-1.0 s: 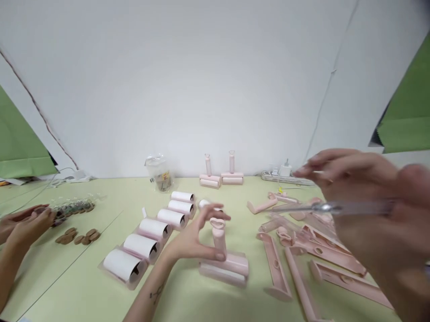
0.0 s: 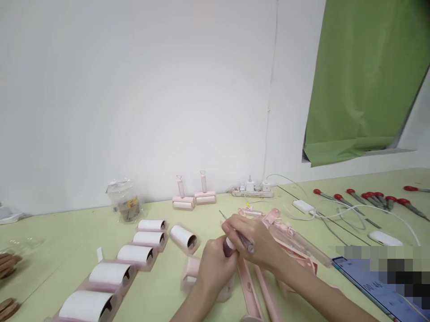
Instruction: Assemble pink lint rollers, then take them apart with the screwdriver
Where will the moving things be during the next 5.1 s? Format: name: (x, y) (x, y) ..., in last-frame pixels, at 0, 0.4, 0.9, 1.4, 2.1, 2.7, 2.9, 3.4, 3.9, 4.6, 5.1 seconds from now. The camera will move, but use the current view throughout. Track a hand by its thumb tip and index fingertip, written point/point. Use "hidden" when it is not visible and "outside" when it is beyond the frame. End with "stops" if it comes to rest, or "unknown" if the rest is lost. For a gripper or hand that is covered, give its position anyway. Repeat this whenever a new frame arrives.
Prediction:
clear-handled screwdriver: (241, 236) (245, 239) (257, 200) (258, 203) (215, 258) (213, 268) (213, 267) (238, 223) (230, 240) (225, 265) (230, 284)
pink lint roller frame: (202, 270) (204, 270) (191, 263) (201, 274) (198, 272) (199, 266) (201, 264) (232, 233) (198, 269) (197, 278) (198, 290)
white lint roll: (191, 285) (191, 281) (186, 271) (197, 286) (196, 281) (201, 275) (203, 273) (227, 239) (192, 272) (196, 277) (196, 276)
translucent roller cover: hidden hidden hidden (198, 289) (197, 287) (212, 294) (213, 293) (190, 264) hidden hidden (151, 291)
translucent pink roller handle: (228, 249) (232, 252) (215, 233) (212, 221) (217, 252) hidden hidden hidden hidden hidden hidden
pink handle cap with loop: (231, 241) (238, 245) (254, 207) hidden hidden hidden hidden hidden hidden hidden hidden
left hand: (231, 247)/(231, 254) (236, 254)/(233, 261) (225, 231)/(216, 246) (209, 208)/(210, 212) (192, 251)/(189, 237) (204, 288)/(194, 247) (205, 292)/(196, 253) (182, 276)/(175, 251) (198, 260)/(194, 255) (194, 269)/(188, 258) (198, 271)/(192, 260)
right hand: (227, 226)/(225, 233) (229, 228)/(245, 247) (246, 192)/(244, 208) (249, 196)/(249, 205) (204, 265)/(208, 255) (198, 284)/(194, 260) (201, 276)/(204, 266) (224, 225)/(224, 226) (225, 217)/(214, 221) (206, 262)/(202, 272) (212, 270)/(190, 276)

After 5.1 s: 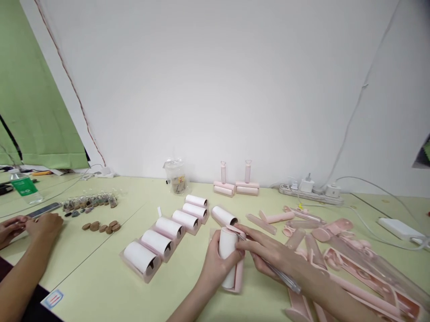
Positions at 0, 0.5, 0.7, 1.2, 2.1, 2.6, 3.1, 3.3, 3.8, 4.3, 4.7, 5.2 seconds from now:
clear-handled screwdriver: (279, 272) (290, 272) (297, 265) (294, 246) (262, 240) (263, 231) (278, 197) (249, 202) (225, 210) (293, 206) (272, 201) (224, 222)
pink lint roller frame: (239, 264) (259, 256) (266, 252) (261, 251) stops
white lint roll: (228, 255) (245, 246) (253, 240) (233, 233) (215, 233) (213, 234) (224, 220) (227, 224) (221, 225) (230, 226) (231, 238) (221, 245)
translucent roller cover: (214, 237) (214, 237) (214, 237) (214, 237) (214, 237) (214, 237) (214, 237) (214, 237) (214, 237) (214, 237) (237, 248) (220, 259)
white lint roll in translucent cover: (224, 216) (224, 216) (224, 216) (224, 216) (224, 216) (224, 216) (224, 216) (224, 216) (224, 216) (224, 216) (224, 216) (215, 215)
left hand: (243, 248)/(236, 238) (262, 240)/(245, 232) (267, 234)/(251, 227) (245, 222)/(232, 218) (220, 237)/(218, 223) (218, 239)/(214, 225) (231, 225)/(227, 210) (235, 230)/(228, 214) (231, 226)/(222, 212) (233, 234)/(230, 216) (240, 245)/(232, 222) (222, 259)/(208, 226)
right hand: (258, 252)/(236, 249) (274, 249)/(260, 248) (280, 241)/(269, 244) (280, 236)/(273, 237) (239, 228)/(234, 237) (244, 219)/(243, 227) (260, 189)/(259, 196) (231, 205)/(242, 210) (217, 211)/(232, 220) (319, 180)/(303, 195) (272, 185)/(264, 190) (217, 230)/(213, 221)

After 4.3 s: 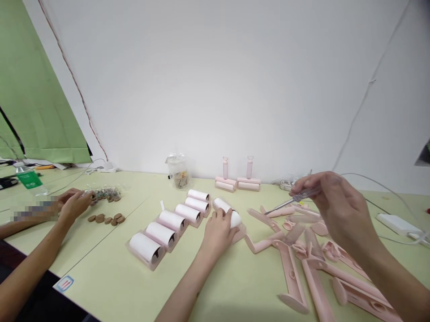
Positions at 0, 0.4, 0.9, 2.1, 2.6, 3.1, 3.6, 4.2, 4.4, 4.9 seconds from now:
clear-handled screwdriver: (296, 199) (274, 195) (226, 215) hidden hidden hidden (302, 226) (277, 241) (286, 251) (314, 186)
white lint roll: (232, 219) (233, 231) (222, 237) (222, 220) (210, 212) stops
translucent roller cover: (238, 233) (240, 238) (224, 247) (220, 227) (208, 219) stops
pink lint roller frame: (226, 182) (226, 182) (226, 182) (226, 182) (223, 183) (240, 213) (242, 255) (255, 266) (249, 268) (250, 259)
white lint roll: (224, 187) (224, 187) (224, 187) (224, 187) (222, 187) (236, 223) (241, 269) hidden hidden hidden
translucent roller cover: hidden hidden hidden hidden hidden (235, 227) (240, 274) (258, 279) (258, 275) (256, 266)
translucent pink roller handle: (225, 169) (225, 169) (225, 169) (225, 169) (221, 172) (243, 189) (242, 236) (249, 237) (252, 237) (259, 237)
pink handle cap with loop: hidden hidden hidden (223, 159) (220, 164) (248, 168) (245, 216) (269, 209) (278, 206) (301, 199)
left hand: (235, 227)/(232, 210) (241, 237)/(233, 216) (223, 250)/(210, 219) (226, 230)/(231, 215) (215, 223)/(219, 205) (225, 230)/(206, 203) (237, 261)/(227, 218) (280, 243)/(274, 247) (287, 249)/(288, 252) (275, 236)/(258, 246)
right hand: (322, 174)/(305, 189) (275, 179)/(266, 184) (219, 222)/(215, 214) (221, 195)/(221, 191) (227, 185)/(228, 181) (251, 224)/(254, 211) (314, 200)/(289, 216) (257, 224)/(251, 219) (263, 228)/(271, 244) (288, 176)/(289, 193)

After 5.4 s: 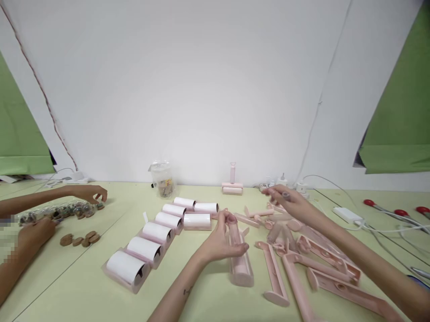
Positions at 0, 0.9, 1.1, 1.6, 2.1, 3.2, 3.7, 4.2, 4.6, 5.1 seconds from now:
clear-handled screwdriver: (282, 194) (294, 211) (307, 217) (299, 215) (262, 259) (280, 276) (293, 257) (287, 265) stops
pink lint roller frame: (241, 262) (239, 212) (232, 215) (223, 241) (239, 252) (249, 263) (232, 252) (238, 257) (240, 261) (239, 262)
white lint roll: (238, 269) (237, 222) (231, 226) (213, 243) (229, 260) (238, 273) (221, 256) (226, 262) (227, 264) (227, 266)
translucent roller cover: (241, 276) (234, 244) (234, 246) (236, 243) stops
translucent pink roller handle: (234, 233) (265, 203) (271, 204) (247, 230) hidden hidden (249, 245) hidden hidden hidden
left hand: (245, 249)/(233, 223) (234, 259)/(215, 225) (231, 254)/(209, 219) (224, 233)/(222, 233) (246, 258)/(234, 241) (256, 295)/(258, 263) (237, 245)/(232, 243) (244, 255)/(240, 253) (245, 257)/(239, 247) (244, 261)/(242, 250)
right hand: (266, 192)/(262, 199) (268, 203)/(268, 194) (276, 206)/(277, 195) (300, 204)/(279, 189) (241, 240)/(247, 254) (255, 262)/(262, 273) (274, 245)/(260, 245) (260, 252)/(257, 268) (262, 260)/(254, 273) (262, 254)/(247, 250)

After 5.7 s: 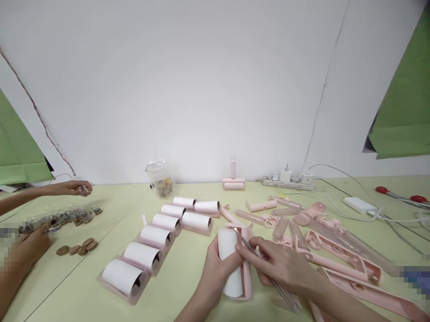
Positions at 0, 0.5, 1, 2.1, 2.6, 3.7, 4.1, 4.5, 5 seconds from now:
clear-handled screwdriver: (275, 284) (285, 260) (290, 222) (249, 222) (242, 235) (258, 206) (280, 190) (314, 200) (351, 231)
pink lint roller frame: (245, 263) (254, 240) (276, 225) (280, 218) stops
white lint roll: (230, 261) (223, 231) (216, 232) (223, 237) (212, 230) (246, 220) (250, 217) (250, 248) (186, 240)
translucent roller cover: (242, 247) (242, 247) (242, 247) (242, 247) (242, 247) (242, 247) (242, 247) (252, 258) (185, 248)
left hand: (246, 247)/(240, 241) (237, 219)/(224, 212) (226, 227)/(219, 222) (225, 243)/(223, 228) (218, 233)/(213, 219) (257, 224)/(247, 210) (257, 228)/(251, 206) (256, 266)/(253, 230) (223, 238)/(221, 213)
right hand: (258, 256)/(238, 250) (272, 236)/(251, 222) (287, 216)/(273, 212) (231, 227)/(234, 226) (235, 231)/(233, 232) (242, 207)/(248, 212) (287, 172)/(279, 185) (314, 193)/(303, 203) (289, 226)/(300, 229)

